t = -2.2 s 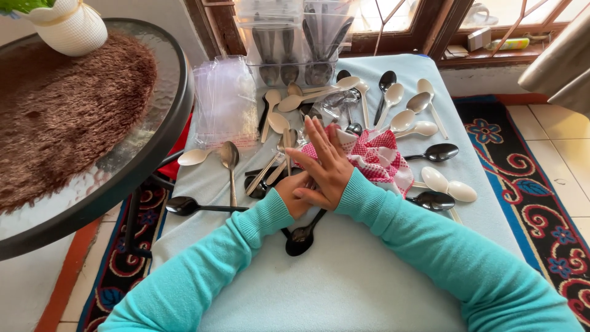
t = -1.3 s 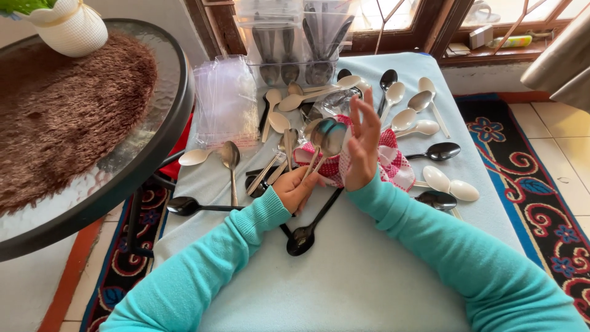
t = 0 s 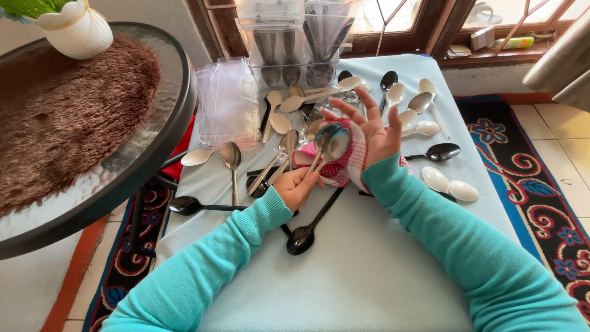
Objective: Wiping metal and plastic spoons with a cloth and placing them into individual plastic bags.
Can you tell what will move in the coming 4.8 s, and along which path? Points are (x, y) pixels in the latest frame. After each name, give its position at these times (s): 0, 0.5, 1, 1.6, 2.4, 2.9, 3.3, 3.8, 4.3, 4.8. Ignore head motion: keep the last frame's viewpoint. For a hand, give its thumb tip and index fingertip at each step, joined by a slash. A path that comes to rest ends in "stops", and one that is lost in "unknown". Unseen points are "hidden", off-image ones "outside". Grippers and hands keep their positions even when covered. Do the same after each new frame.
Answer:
red and white checkered cloth: (355, 155) (367, 161) (365, 157) (371, 156) stops
pair of metal spoons: (327, 149) (323, 146) (317, 146) (319, 134) (287, 134) (293, 151) (322, 125) (313, 122) (317, 120) (319, 112)
clear plastic zip bag: hidden hidden hidden hidden hidden hidden (229, 104) (229, 103) (231, 102) (279, 111)
left hand: (315, 172)/(323, 187) (314, 169)/(323, 184) (312, 167)/(319, 185) (307, 166)/(316, 179) (291, 160)/(305, 165) (302, 168)/(312, 160) (262, 149)/(249, 134) (246, 138)/(247, 133) (246, 134)/(249, 129) (311, 186)/(318, 168)
right hand: (399, 111)/(356, 88) (375, 120)/(337, 101) (361, 136)/(342, 105) (288, 208)/(274, 167) (316, 171)/(313, 146) (287, 187)/(284, 185) (319, 140)/(316, 150) (313, 143)/(311, 150) (313, 152)/(308, 147) (314, 147)/(311, 138)

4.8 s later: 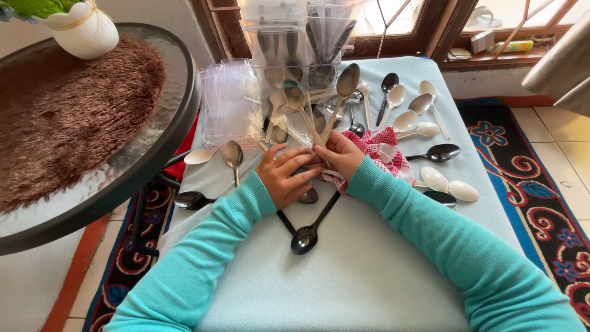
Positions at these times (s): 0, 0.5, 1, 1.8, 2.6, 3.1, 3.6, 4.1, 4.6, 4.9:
pair of metal spoons: (321, 113) (328, 116) (322, 116) (305, 120) (296, 125) (276, 143) (256, 142) (252, 141) (256, 143) (263, 146)
clear plastic zip bag: (281, 111) (272, 95) (243, 123) (243, 118) (268, 143) (259, 147) (227, 139) (220, 137) (230, 140) (244, 143)
left hand: (313, 186)/(320, 168) (289, 166)/(299, 155) (280, 145)/(284, 136) (227, 125)/(221, 118) (289, 146)/(282, 136) (272, 139)/(268, 133) (233, 132)/(223, 130) (224, 128)/(215, 128) (236, 133)/(226, 133) (246, 137)/(238, 138)
right hand: (316, 147)/(313, 139) (313, 152)/(314, 142) (316, 148)/(312, 142) (318, 154)/(309, 149) (308, 165)/(301, 153) (300, 188)/(307, 178) (306, 161)/(316, 180) (310, 158)/(322, 179) (311, 153)/(319, 175) (309, 157)/(316, 178)

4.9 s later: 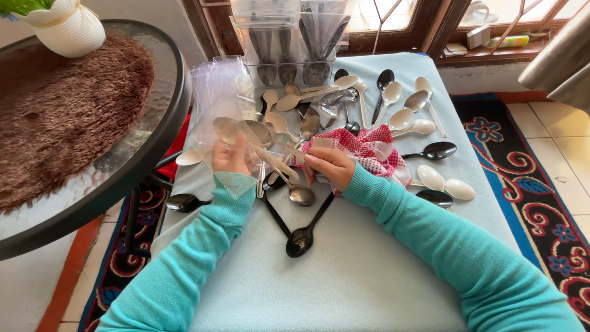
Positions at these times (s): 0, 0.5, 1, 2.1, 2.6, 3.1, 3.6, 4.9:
pair of metal spoons: (257, 146) (261, 148) (250, 153) (289, 178) (277, 178) (285, 162) (286, 163) (280, 162)
clear plastic zip bag: (238, 143) (252, 142) (247, 138) (304, 155) (300, 144) (298, 130) (292, 106) (284, 105)
left hand: (240, 137)/(231, 137) (273, 144)/(260, 147) (254, 139)/(245, 142) (302, 174)/(313, 179) (308, 178)/(280, 150) (305, 182)/(301, 179) (300, 176)/(296, 149) (281, 164)/(279, 167)
right hand: (304, 157)/(311, 177) (293, 189)/(292, 165) (290, 216)/(294, 142) (310, 170)/(307, 163) (305, 96)/(302, 95) (336, 124)/(316, 64) (271, 126)/(271, 116) (284, 119)/(281, 110)

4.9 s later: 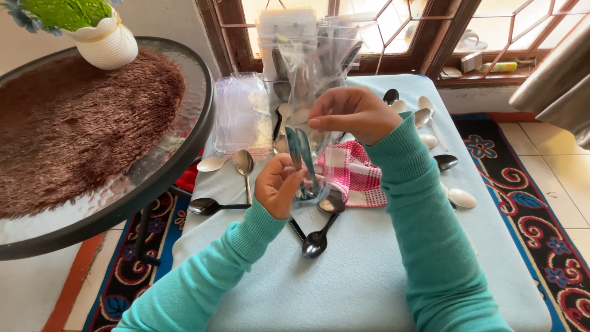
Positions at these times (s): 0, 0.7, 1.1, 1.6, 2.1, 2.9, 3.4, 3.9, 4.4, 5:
pair of metal spoons: (305, 166) (310, 176) (304, 174) (297, 169) (292, 169) (293, 168) (297, 169) (287, 195) (299, 199) (290, 172)
clear plastic zip bag: (311, 115) (302, 130) (299, 132) (293, 140) (292, 154) (293, 149) (295, 140) (277, 158) (291, 157) (289, 137)
left hand: (305, 169)/(302, 172) (295, 164)/(298, 150) (277, 154)/(279, 144) (280, 146)/(285, 140) (270, 144)/(274, 136) (274, 145)/(278, 136) (272, 145)/(270, 145) (265, 149)/(248, 124) (307, 176)/(285, 143) (269, 142)/(272, 141)
right hand: (312, 127)/(309, 119) (321, 126)/(315, 101) (318, 112)/(326, 102) (312, 124)/(301, 103) (307, 131)/(303, 122) (307, 113)/(303, 100) (304, 115)/(316, 57) (280, 134)/(290, 138) (291, 135)/(289, 142) (305, 120)/(311, 102)

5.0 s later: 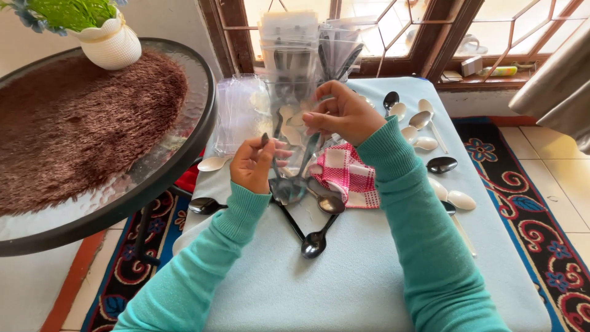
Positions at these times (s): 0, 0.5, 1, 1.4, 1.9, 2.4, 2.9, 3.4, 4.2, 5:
pair of metal spoons: (290, 172) (288, 174) (289, 175) (332, 94) (338, 67) (332, 54) (336, 60) (331, 66) (338, 67) (333, 67)
clear plastic zip bag: (290, 138) (285, 147) (289, 162) (337, 86) (342, 55) (336, 45) (340, 52) (333, 55) (342, 56) (335, 56)
left hand: (271, 142)/(273, 142) (266, 141)/(268, 141) (268, 142)/(266, 142) (294, 159)/(285, 147) (312, 175)/(311, 156) (307, 171)/(305, 153) stops
right hand: (306, 121)/(312, 103) (303, 138)/(298, 117) (307, 143)/(302, 138) (365, 76)/(369, 70) (371, 45)/(373, 42) (362, 31)/(362, 31) (366, 38)/(365, 37) (348, 53)/(349, 54) (376, 64)/(380, 54) (344, 55)/(350, 51)

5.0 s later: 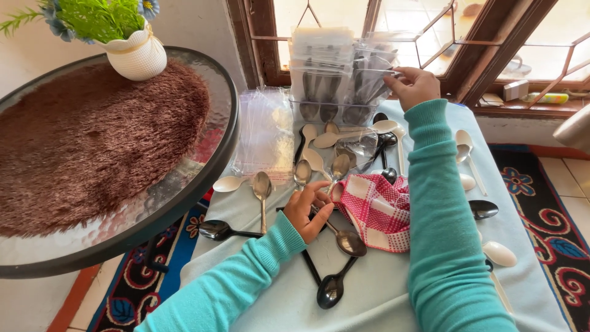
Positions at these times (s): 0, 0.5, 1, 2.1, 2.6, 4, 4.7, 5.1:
red and white checkered cloth: (377, 211) (377, 211) (377, 211) (377, 211) (387, 214) (421, 183) (410, 185) (407, 185)
single metal spoon: (342, 237) (342, 237) (342, 237) (342, 237) (342, 237) (333, 181) (331, 186) (330, 186)
left hand: (331, 206)/(329, 185) (332, 205)/(330, 184) (332, 205)/(331, 184) (346, 220)/(350, 201) (343, 211)/(343, 208) (326, 194)/(323, 189) (329, 212)/(326, 192) (322, 212)/(314, 202)
right hand: (382, 79)/(389, 74) (400, 77)/(419, 64) (374, 77)/(399, 43) unknown

